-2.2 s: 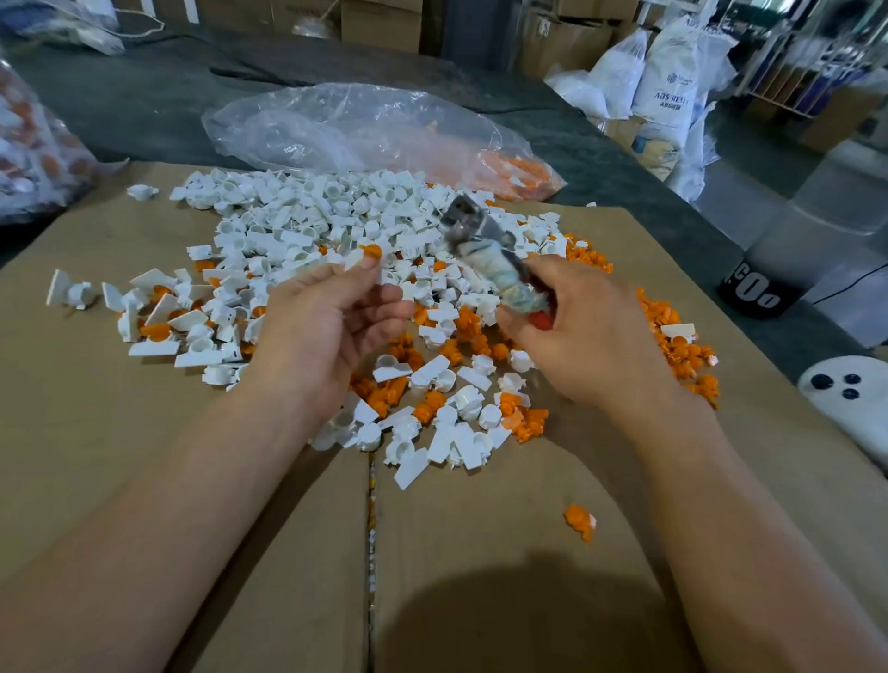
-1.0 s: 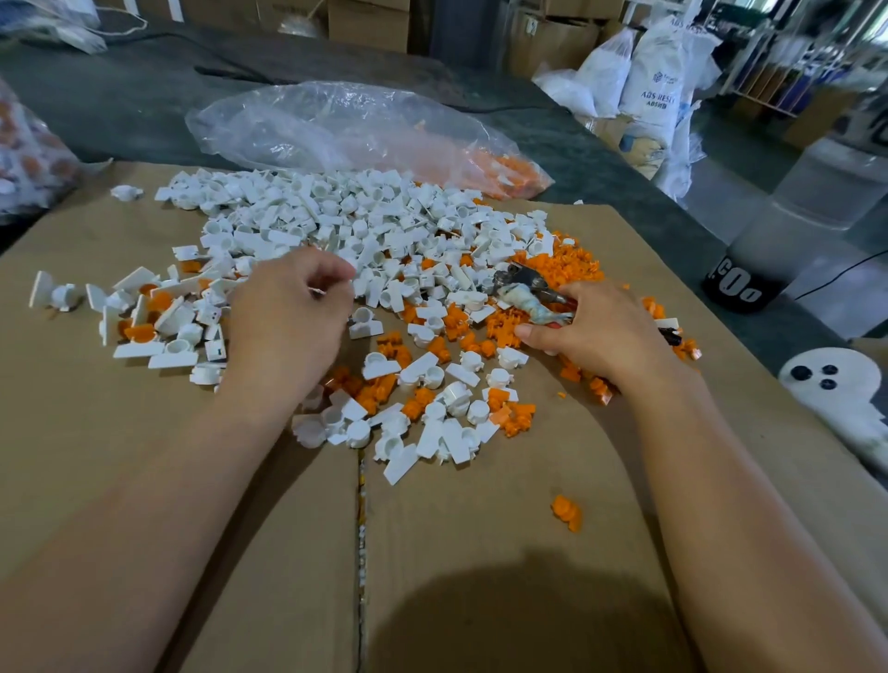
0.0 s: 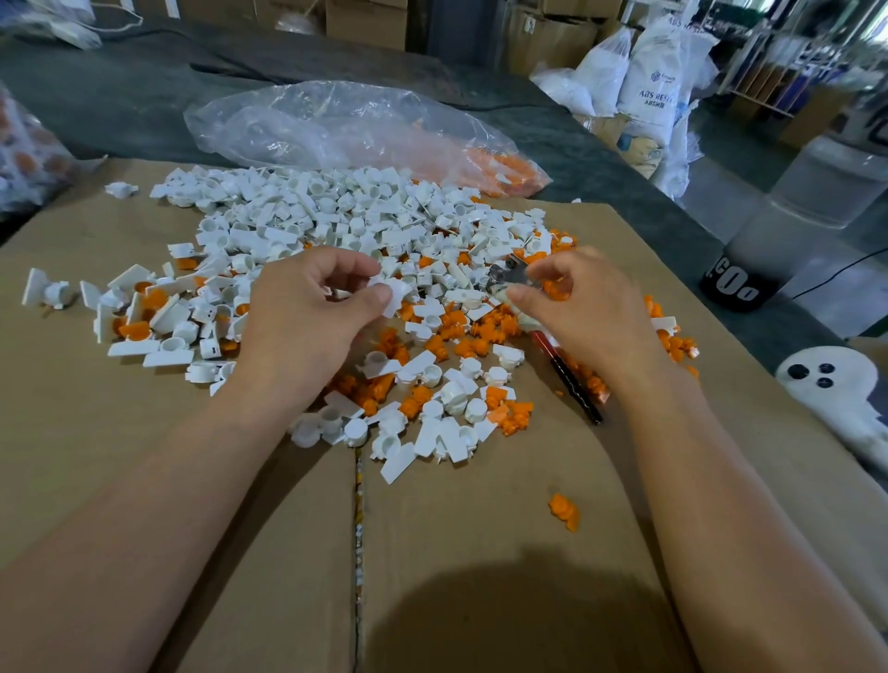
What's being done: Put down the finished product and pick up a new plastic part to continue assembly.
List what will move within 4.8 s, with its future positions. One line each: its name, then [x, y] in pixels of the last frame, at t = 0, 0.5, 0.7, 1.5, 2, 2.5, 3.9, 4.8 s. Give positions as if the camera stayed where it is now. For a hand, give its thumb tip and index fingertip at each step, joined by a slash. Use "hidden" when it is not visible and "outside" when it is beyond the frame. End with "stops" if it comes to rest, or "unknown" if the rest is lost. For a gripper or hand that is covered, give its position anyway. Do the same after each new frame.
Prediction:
white plastic base: [390, 293] [401, 306] [403, 311] [408, 309] [417, 308] [422, 304] [404, 306] [406, 307]
left hand: [386, 281]/[387, 267] [401, 303]/[413, 284] [407, 309]/[422, 281] [422, 324]/[420, 283] [433, 326]/[435, 281] [439, 327]/[431, 282] [416, 328]/[409, 319] [418, 330]/[414, 323]
right hand: [501, 283]/[518, 270] [466, 339]/[459, 330] [471, 343]/[468, 336] [419, 308]/[412, 290] [432, 296]/[427, 281] [443, 301]/[440, 312] [411, 331]/[406, 292] [420, 335]/[412, 280]

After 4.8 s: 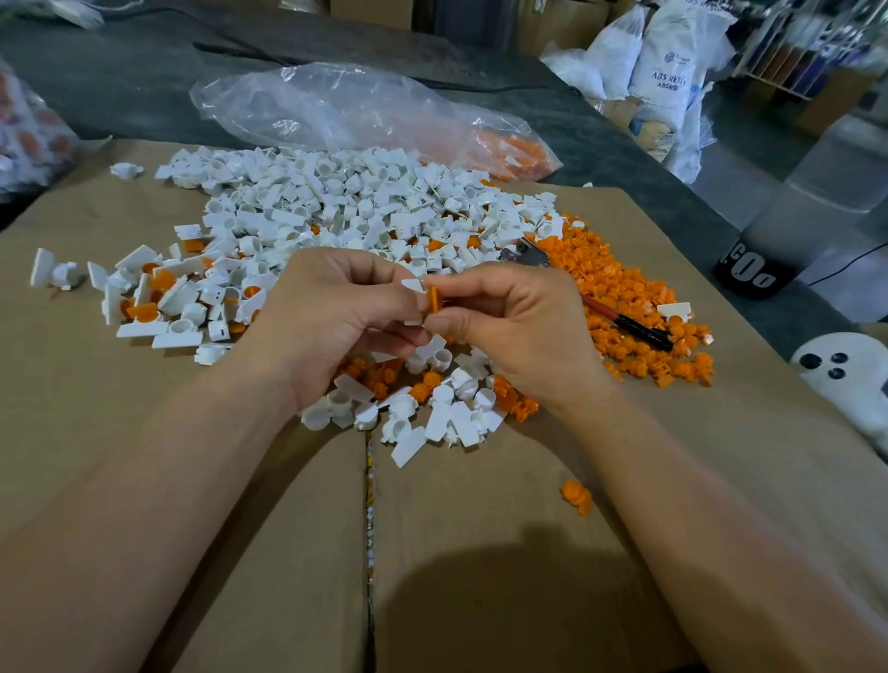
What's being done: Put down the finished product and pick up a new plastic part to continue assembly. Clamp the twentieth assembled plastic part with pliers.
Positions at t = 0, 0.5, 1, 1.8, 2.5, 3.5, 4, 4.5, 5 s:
pliers with taped red handles: [586, 301] [586, 301] [586, 301] [586, 301] [550, 306] [499, 252] [475, 277] [478, 285] [467, 292]
white plastic base: [415, 290] [418, 285] [419, 291] [420, 294] [403, 280] [384, 246] [380, 243] [383, 251] [376, 258]
orange plastic insert: [433, 298] [437, 295] [439, 301] [433, 300] [417, 281] [400, 241] [394, 237] [397, 247] [389, 253]
left hand: [427, 313]/[423, 306] [436, 313]/[430, 303] [431, 317]/[431, 312] [432, 314]/[421, 307] [419, 294]/[408, 283] [402, 246]/[392, 242] [399, 245]/[389, 241] [403, 256]/[393, 251] [394, 260]/[388, 260]
right hand: [429, 319]/[422, 261] [432, 316]/[428, 256] [428, 320]/[424, 259] [438, 308]/[437, 255] [530, 355]/[568, 305] [486, 280]/[495, 277] [469, 310]/[478, 303] [465, 319]/[500, 331] [457, 325]/[491, 338]

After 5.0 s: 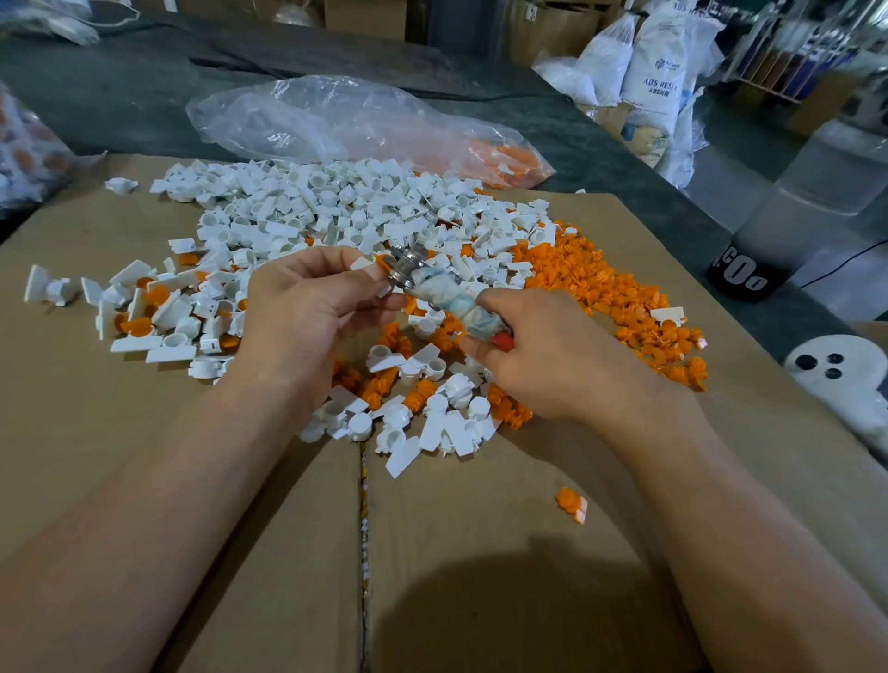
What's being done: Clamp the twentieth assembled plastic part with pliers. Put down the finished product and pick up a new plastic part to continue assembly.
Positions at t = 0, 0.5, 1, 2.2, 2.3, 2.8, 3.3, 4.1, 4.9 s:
pliers with taped red handles: [458, 303] [447, 300] [475, 276] [508, 292] [508, 293] [508, 294] [510, 298] [596, 314] [596, 314]
white plastic base: [369, 269] [361, 266] [391, 284] [421, 314] [407, 289] [244, 242] hidden hidden hidden
orange plastic insert: [382, 264] [375, 262] [404, 278] [434, 316] [414, 275] [235, 231] hidden hidden hidden
white plastic base: hidden hidden hidden hidden hidden hidden hidden [405, 303] [425, 301]
left hand: [387, 271]/[380, 271] [380, 273]/[372, 270] [397, 283]/[392, 276] [414, 305]/[426, 294] [394, 285]/[397, 282] [245, 253]/[259, 253] [298, 250]/[302, 245] [399, 293]/[416, 273] [416, 307]/[431, 288]
right hand: [450, 334]/[484, 346] [448, 336]/[466, 337] [461, 310]/[504, 317] [482, 323]/[526, 284] [481, 323]/[525, 285] [480, 322]/[524, 290] [480, 323]/[525, 281] [431, 330]/[420, 322] [437, 303]/[432, 267]

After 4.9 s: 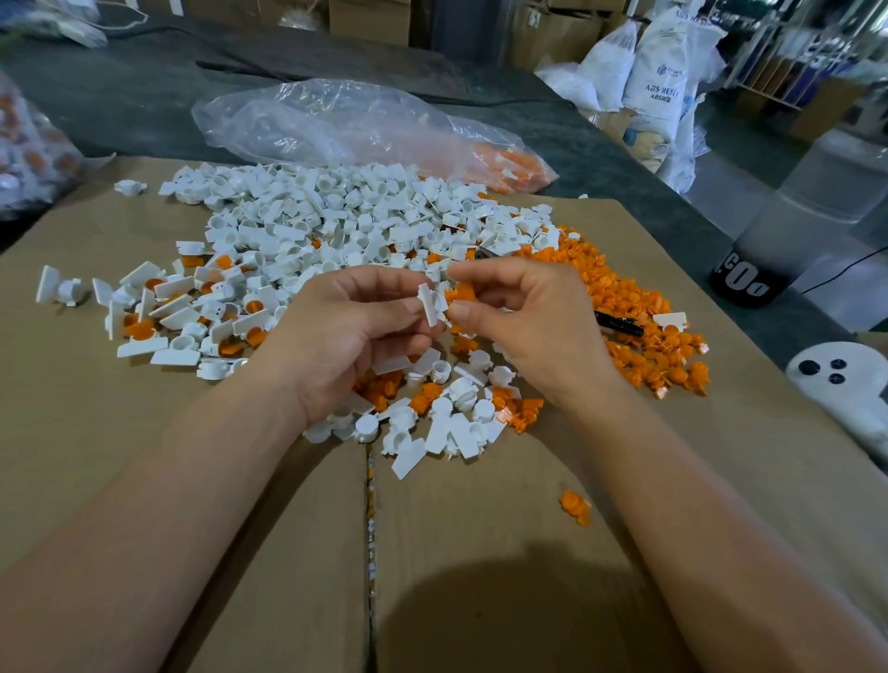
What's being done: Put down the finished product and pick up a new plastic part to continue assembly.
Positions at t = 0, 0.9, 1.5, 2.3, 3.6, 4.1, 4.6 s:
orange plastic insert: [459, 293] [440, 308] [440, 305] [443, 301] [434, 311] stops
left hand: [423, 310]/[438, 292] [427, 323]/[436, 301] [426, 318]/[435, 293] [441, 314]/[450, 286] [431, 324]/[423, 314] stops
right hand: [444, 307]/[438, 270] [435, 306]/[446, 299] [432, 310]/[437, 293] [435, 305]/[431, 295] [425, 322]/[424, 268] [426, 328]/[423, 264] [424, 327]/[423, 273]

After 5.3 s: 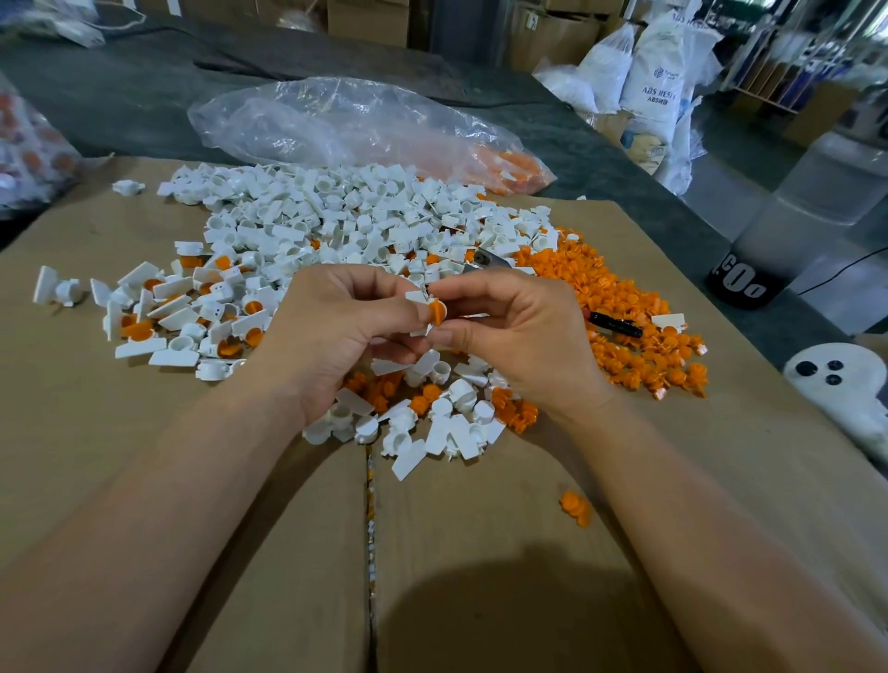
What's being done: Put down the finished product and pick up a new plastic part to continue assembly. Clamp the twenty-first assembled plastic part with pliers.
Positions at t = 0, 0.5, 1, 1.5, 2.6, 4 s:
pliers with taped red handles: [597, 319] [597, 319] [597, 319] [530, 312] [456, 275] [442, 300]
white plastic base: [420, 303] [419, 301] [411, 297] [411, 296] [363, 251] [355, 263]
orange plastic insert: [437, 312] [438, 312] [425, 297] [425, 296] [380, 245] [372, 257]
left hand: [431, 319]/[428, 314] [432, 319]/[428, 314] [424, 309]/[416, 296] [425, 306]/[416, 295] [377, 252]/[376, 250] [372, 267]/[370, 262]
right hand: [428, 329]/[428, 273] [427, 328]/[427, 271] [533, 270]/[558, 241] [514, 369]/[544, 300] [459, 311]/[468, 283] [437, 334]/[472, 343]

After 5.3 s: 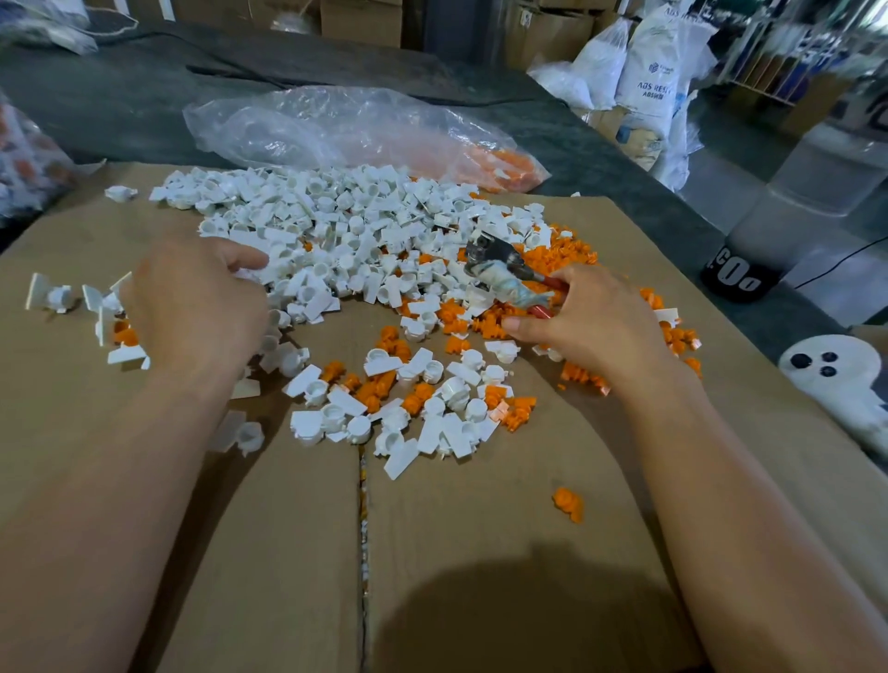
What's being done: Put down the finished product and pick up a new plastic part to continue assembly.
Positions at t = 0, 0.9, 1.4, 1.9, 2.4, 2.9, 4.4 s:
white plastic base: hidden hidden hidden [392, 319] [394, 308] [398, 308] [422, 300]
orange plastic insert: hidden hidden hidden hidden [459, 302] [416, 302] [439, 296]
left hand: [220, 286]/[255, 244] [323, 311]/[349, 286] [365, 316]/[371, 303] [394, 318]/[401, 302] [406, 324]/[419, 281] [423, 328]/[421, 292] [428, 314]/[444, 284]
right hand: [497, 312]/[544, 273] [491, 323]/[550, 300] [500, 296]/[541, 270] [453, 334]/[439, 320] [447, 306]/[448, 299] [413, 308]/[419, 303] [428, 306]/[439, 286]

